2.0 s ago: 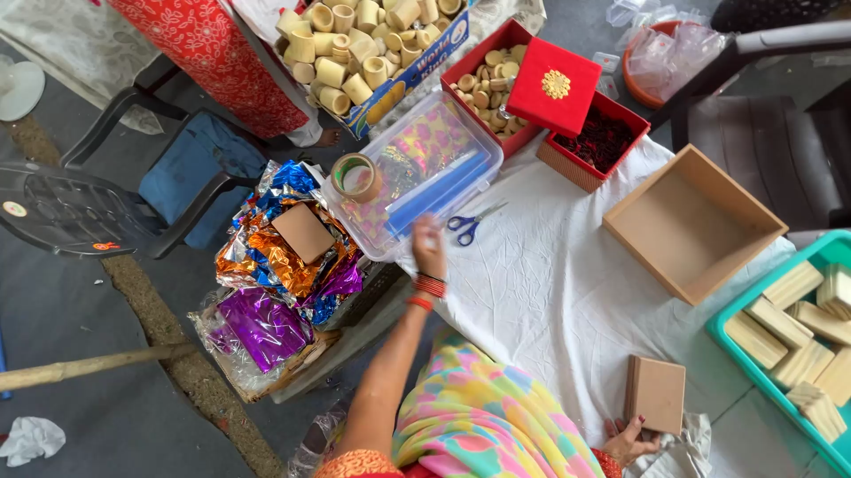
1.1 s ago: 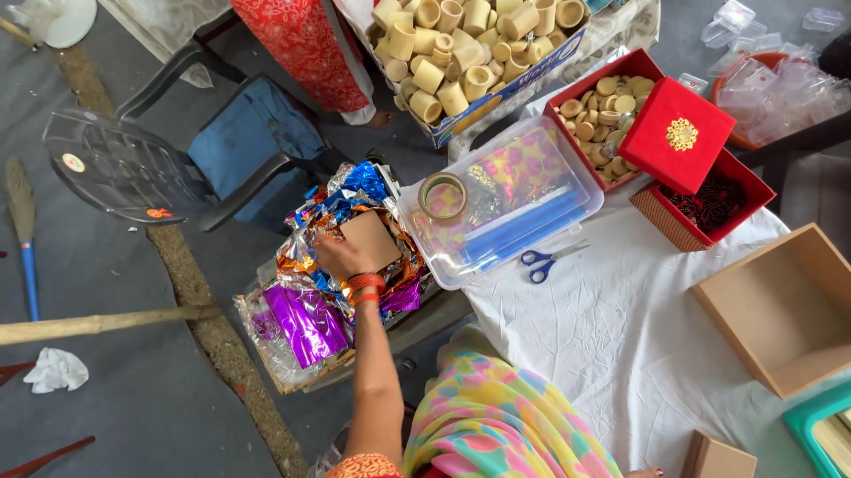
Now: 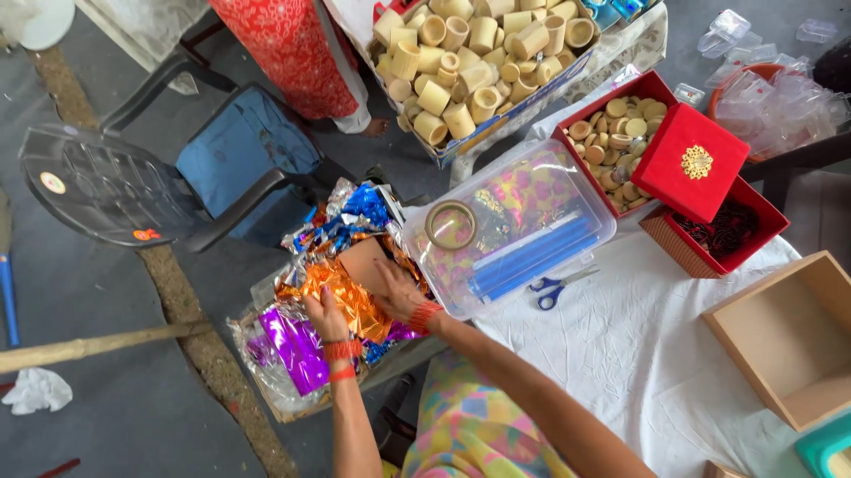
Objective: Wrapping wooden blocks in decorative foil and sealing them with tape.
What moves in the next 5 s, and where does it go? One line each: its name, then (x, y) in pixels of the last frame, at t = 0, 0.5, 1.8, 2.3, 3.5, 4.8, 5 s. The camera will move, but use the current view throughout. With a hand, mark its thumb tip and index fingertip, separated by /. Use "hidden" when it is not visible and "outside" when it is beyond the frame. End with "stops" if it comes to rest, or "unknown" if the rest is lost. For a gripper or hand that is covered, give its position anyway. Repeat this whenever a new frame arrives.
orange and silver foil sheet: (340, 295) (352, 309) outside outside outside outside outside
left hand: (324, 288)/(325, 297) (322, 315)/(321, 307) (720, 469)/(726, 455) outside outside outside/(716, 468) (654, 432)/(640, 423)
right hand: (375, 296)/(379, 257) (390, 305)/(396, 255) outside outside outside outside outside

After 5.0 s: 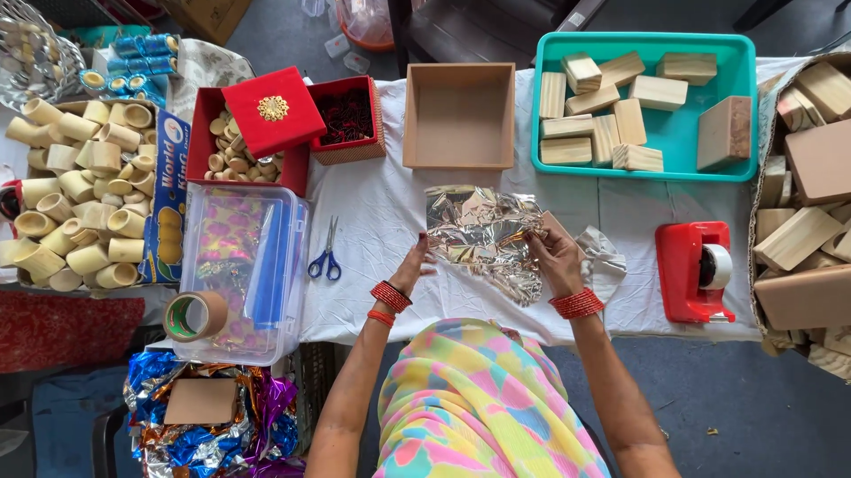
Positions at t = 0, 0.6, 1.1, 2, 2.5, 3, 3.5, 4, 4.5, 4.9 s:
orange and silver foil sheet: (485, 239) (467, 262) (469, 260) (470, 262) (463, 264) (463, 264) (465, 268) (467, 263) (474, 262) (476, 265)
brown wooden block: (558, 236) (558, 236) (558, 236) (558, 236) (558, 236) (558, 236) (558, 236) (558, 236) (558, 236) (541, 232)
left hand: (422, 238)/(434, 240) (442, 263)/(439, 268) (442, 264)/(440, 266) (442, 266)/(438, 271) (484, 275)/(486, 243) (490, 281)/(496, 247) (491, 285)/(498, 247) (494, 285)/(500, 243) (475, 277)/(479, 252) (468, 293)/(483, 258)
right hand: (529, 240)/(527, 233) (501, 256)/(509, 247) (506, 249)/(508, 247) (515, 255)/(516, 253) (509, 254)/(512, 248) (505, 256)/(507, 254) (517, 266)/(521, 267) (643, 434)/(661, 430) (539, 268)/(564, 241) (526, 254)/(551, 206)

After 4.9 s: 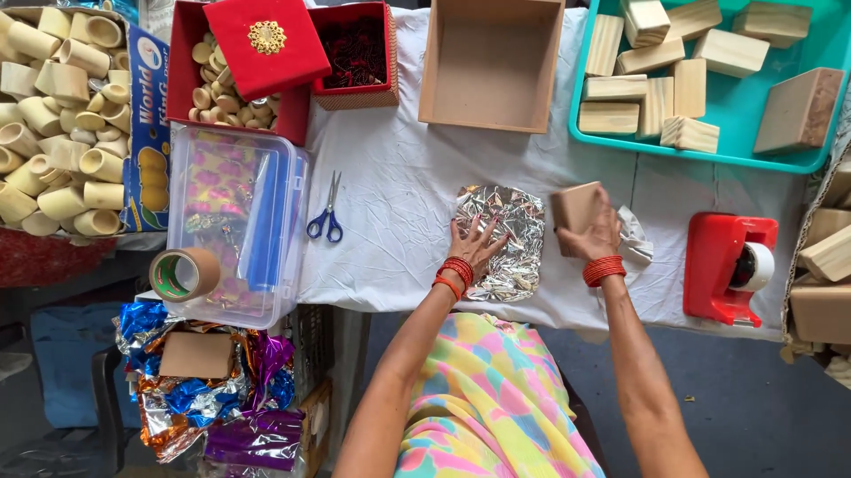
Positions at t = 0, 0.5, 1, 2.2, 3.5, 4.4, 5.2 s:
orange and silver foil sheet: (500, 242) (498, 238) (499, 242) (493, 244) (483, 264) (489, 265) (491, 264)
brown wooden block: (580, 216) (511, 240) (502, 248) (481, 254) (486, 260) (486, 260) (495, 262)
left hand: (488, 271)/(508, 234) (487, 258)/(497, 228) (465, 239)/(471, 217) (460, 218)/(450, 191) (461, 224)/(467, 216) (448, 240)/(453, 241) (484, 264)/(503, 241)
right hand: (558, 238)/(596, 186) (493, 255)/(536, 211) (477, 267)/(521, 230) (481, 285)/(478, 234) (487, 255)/(501, 214) (528, 263)/(515, 252) (531, 269)/(514, 256)

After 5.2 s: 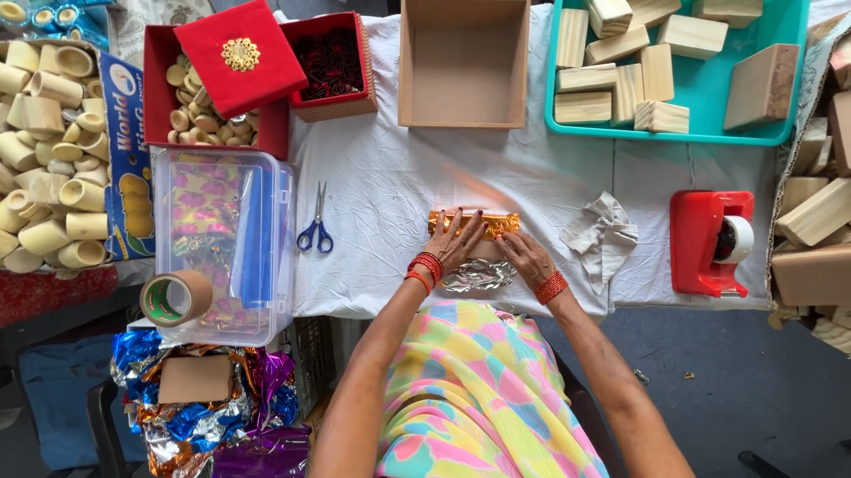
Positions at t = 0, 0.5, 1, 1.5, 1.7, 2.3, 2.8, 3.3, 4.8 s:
orange and silver foil sheet: (476, 246) (488, 224) (483, 218) (486, 211) (486, 213) (478, 218) (472, 222) stops
brown wooden block: (479, 242) (492, 221) (491, 218) (488, 214) (488, 216) (481, 227) (477, 228) (475, 224) (467, 221)
left hand: (469, 247)/(486, 223) (499, 245)/(486, 201) (496, 243)/(491, 209) (493, 254)/(489, 227) (496, 258)/(488, 227) (470, 256)/(467, 248) (456, 244)/(460, 235) (452, 232)/(458, 225) (463, 235)/(464, 229)
right hand: (515, 247)/(497, 236) (515, 238)/(545, 229) (510, 233)/(513, 235) (513, 222)/(510, 220) (509, 228)/(504, 215) (500, 239)/(495, 223) (506, 237)/(510, 229) (498, 238)/(502, 229) (490, 227)/(497, 222)

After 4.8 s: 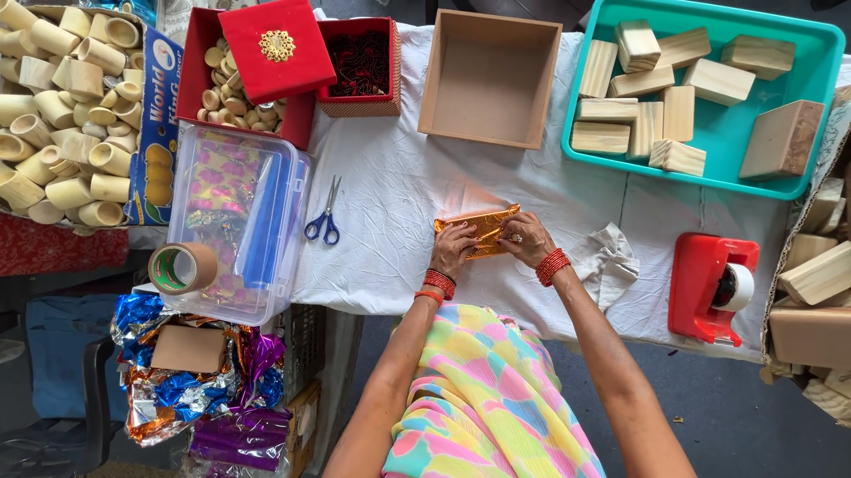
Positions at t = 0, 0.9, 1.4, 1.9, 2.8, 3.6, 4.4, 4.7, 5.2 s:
piece of clear tape: hidden hidden hidden hidden hidden hidden hidden (715, 345) (666, 360)
right hand: (502, 242)/(509, 237) (480, 277)/(481, 241) (589, 258)/(604, 243) (742, 343)/(743, 335) (731, 326)/(724, 324) (727, 347)/(716, 343) (720, 351)/(715, 346) (715, 346)/(706, 340) (674, 361)/(667, 356)

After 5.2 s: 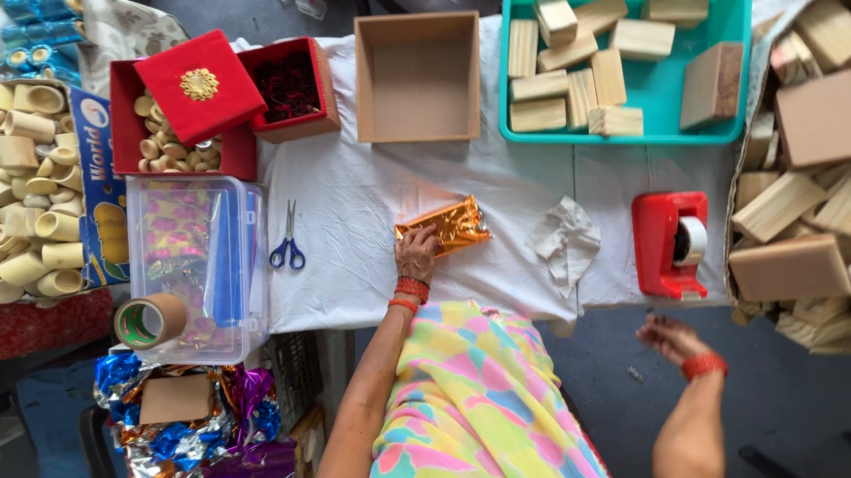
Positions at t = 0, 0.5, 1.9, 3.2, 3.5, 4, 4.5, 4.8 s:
piece of clear tape: (648, 323) (513, 252) (450, 237) hidden hidden hidden hidden hidden
left hand: (434, 243)/(436, 240) (440, 241)/(441, 236) (440, 244)/(435, 227) (440, 242)/(441, 228) (437, 242)/(447, 229) (435, 241)/(448, 229) (438, 241)/(448, 226) (446, 231)/(445, 223)
right hand: (655, 321)/(648, 319) (517, 254)/(516, 250) (448, 239)/(447, 233) (447, 240)/(464, 201) (447, 235)/(463, 210) (452, 232)/(472, 222) (454, 229)/(462, 227) (455, 222)/(457, 227)

